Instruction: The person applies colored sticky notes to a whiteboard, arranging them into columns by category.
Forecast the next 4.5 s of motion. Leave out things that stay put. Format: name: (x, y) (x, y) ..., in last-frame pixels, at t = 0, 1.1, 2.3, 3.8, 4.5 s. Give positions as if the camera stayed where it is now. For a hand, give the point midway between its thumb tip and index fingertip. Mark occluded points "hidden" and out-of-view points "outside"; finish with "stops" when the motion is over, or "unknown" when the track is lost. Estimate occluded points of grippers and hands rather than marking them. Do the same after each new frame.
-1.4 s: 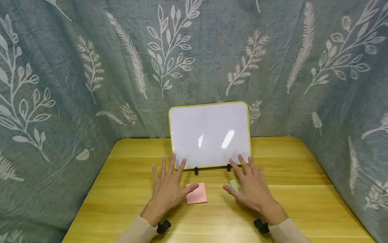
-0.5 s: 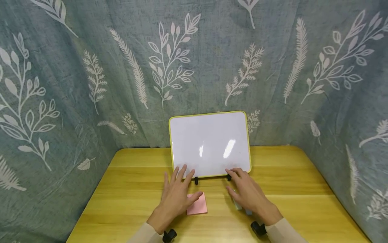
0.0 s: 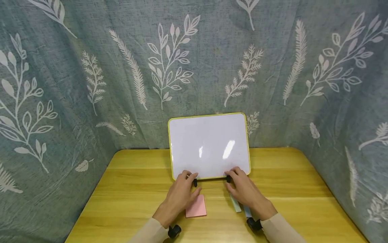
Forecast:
left hand: (203, 178) (201, 179) (201, 184) (199, 193) (196, 206)
right hand: (229, 176) (230, 176) (230, 182) (230, 184) (217, 188)

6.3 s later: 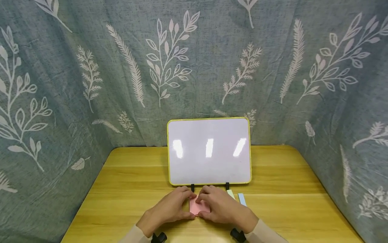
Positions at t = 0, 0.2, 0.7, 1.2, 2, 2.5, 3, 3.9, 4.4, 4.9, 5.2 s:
pink sticky note: hidden (198, 206) (197, 203) (197, 200) (196, 199) (197, 197) (198, 194) (201, 191) (203, 187) (210, 175) (210, 174)
left hand: (200, 204) (200, 205) (200, 203) (200, 201) (197, 200) (197, 200) (197, 200) (197, 199) (197, 199) (198, 199) (198, 194)
right hand: (202, 205) (202, 205) (205, 203) (204, 199) (203, 197) (205, 192) (207, 190) (209, 186) (212, 183) (219, 174) (219, 173)

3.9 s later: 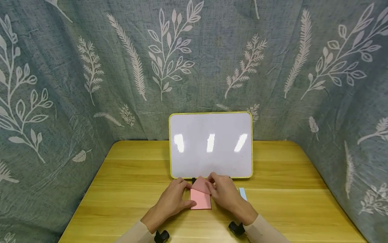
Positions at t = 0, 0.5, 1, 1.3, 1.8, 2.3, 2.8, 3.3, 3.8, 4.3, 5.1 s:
pink sticky note: (202, 186) (204, 182) (211, 171) (212, 169) (201, 174) (202, 173) (200, 171) (200, 169) (201, 158) (195, 143) (190, 132)
left hand: (198, 193) (199, 194) (199, 194) (199, 189) (204, 170) (201, 174) (200, 173) (198, 172) (188, 154) (180, 133) (182, 120)
right hand: (210, 181) (214, 178) (220, 169) (221, 168) (212, 173) (212, 173) (211, 171) (212, 168) (213, 159) (207, 145) (201, 134)

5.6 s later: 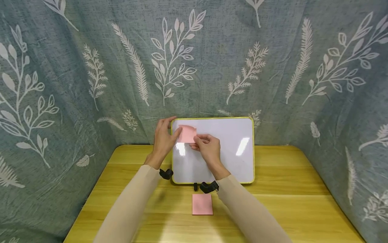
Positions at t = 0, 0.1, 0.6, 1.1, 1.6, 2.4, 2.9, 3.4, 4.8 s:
left hand: (184, 122) (184, 122) (185, 121) (185, 121) (185, 122) (191, 121) (195, 121) (192, 121) (183, 125)
right hand: (199, 136) (199, 136) (200, 135) (200, 135) (200, 135) (200, 136) (199, 136) (199, 137) (204, 156)

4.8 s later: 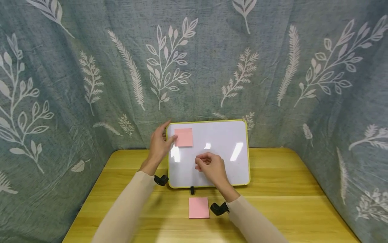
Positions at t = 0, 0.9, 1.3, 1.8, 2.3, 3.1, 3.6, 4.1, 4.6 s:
left hand: (179, 128) (183, 166) (196, 200) (197, 205) stops
right hand: (200, 158) (206, 180) (205, 200) (205, 205) stops

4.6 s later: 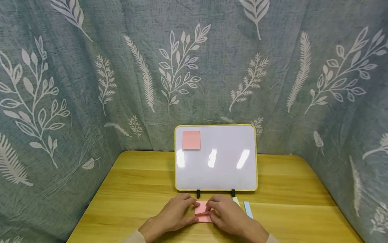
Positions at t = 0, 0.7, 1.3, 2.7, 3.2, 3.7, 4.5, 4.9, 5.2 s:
pink sticky note: (202, 209) (202, 206) (203, 203) (203, 199) (205, 198) (204, 197) (207, 193) (209, 189) (213, 183)
right hand: (211, 209) (211, 204) (211, 200) (213, 195) (213, 193) (213, 191) (216, 188) (218, 185) (222, 179)

